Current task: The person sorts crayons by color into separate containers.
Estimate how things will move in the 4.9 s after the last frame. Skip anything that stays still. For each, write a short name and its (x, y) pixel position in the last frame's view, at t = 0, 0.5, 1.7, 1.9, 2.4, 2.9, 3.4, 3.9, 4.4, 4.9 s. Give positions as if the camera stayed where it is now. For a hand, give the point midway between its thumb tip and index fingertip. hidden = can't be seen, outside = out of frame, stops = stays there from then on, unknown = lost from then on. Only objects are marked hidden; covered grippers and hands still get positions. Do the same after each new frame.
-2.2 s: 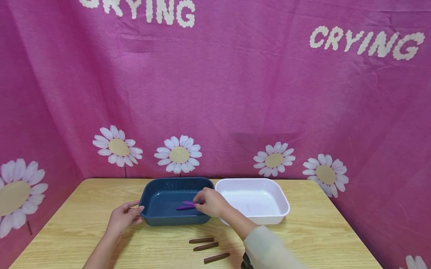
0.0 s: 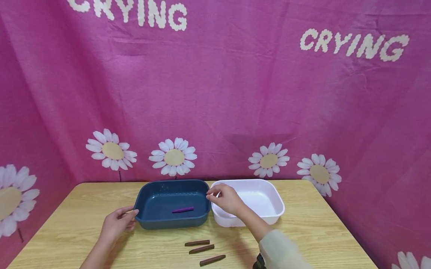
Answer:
left hand: (142, 206) (142, 206) (148, 215) (157, 218) (181, 227) (207, 249) (213, 260) (214, 259) (218, 257) (219, 254)
right hand: (210, 193) (230, 191) (275, 190) (277, 191) (275, 193) stops

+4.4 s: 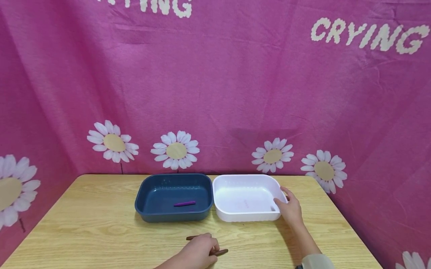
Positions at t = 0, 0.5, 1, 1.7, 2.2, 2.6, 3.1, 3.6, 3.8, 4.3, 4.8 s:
brown crayon: (216, 253) (217, 251) (216, 230) (220, 207) (224, 201) (225, 197) (232, 200) (237, 203) (238, 203) (240, 212) (240, 212)
left hand: (220, 253) (220, 249) (219, 228) (223, 206) (226, 200) (228, 197) (235, 199) (238, 202) (240, 203) (244, 201) (243, 199)

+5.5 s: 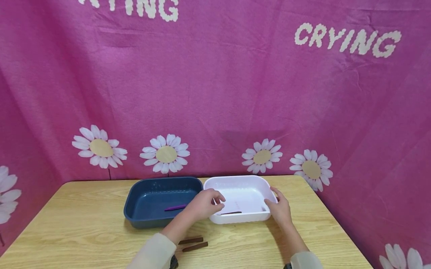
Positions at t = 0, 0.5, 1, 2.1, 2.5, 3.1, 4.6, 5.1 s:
brown crayon: (195, 247) (195, 247) (195, 247) (195, 247) (195, 247) (197, 247) (199, 244) (199, 236)
left hand: (227, 201) (221, 205) (213, 212) (199, 238) (196, 242) (199, 242) (201, 243) (203, 234)

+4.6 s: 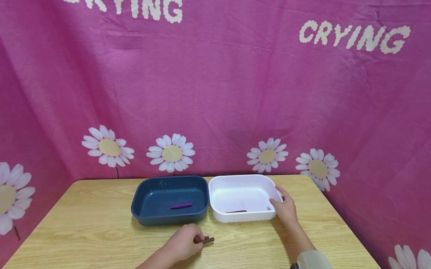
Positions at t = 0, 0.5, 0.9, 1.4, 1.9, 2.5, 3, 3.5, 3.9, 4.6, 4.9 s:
brown crayon: (203, 241) (204, 234) (206, 226) (209, 215) (211, 210) (215, 204) (218, 198) (221, 196) (223, 197) (230, 197) (234, 199)
left hand: (206, 241) (207, 232) (208, 225) (212, 215) (213, 209) (217, 203) (221, 198) (224, 195) (225, 196) (232, 196) (234, 198)

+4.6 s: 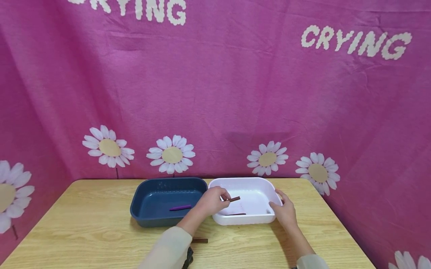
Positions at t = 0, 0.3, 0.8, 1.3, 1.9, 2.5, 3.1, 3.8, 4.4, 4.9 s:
brown crayon: (230, 200) (234, 201) (237, 203) (232, 209) stops
left hand: (232, 199) (234, 200) (237, 201) (237, 201) (234, 201) (229, 208) (220, 217) (208, 229) (199, 233) (198, 237)

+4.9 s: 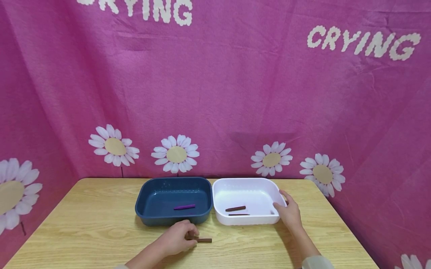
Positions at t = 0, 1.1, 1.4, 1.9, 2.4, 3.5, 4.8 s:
brown crayon: (201, 240) (202, 241) (201, 240) (202, 238) (203, 236) (205, 228) (211, 209)
left hand: (202, 236) (204, 240) (204, 238) (205, 237) (205, 234) (207, 225) (213, 208)

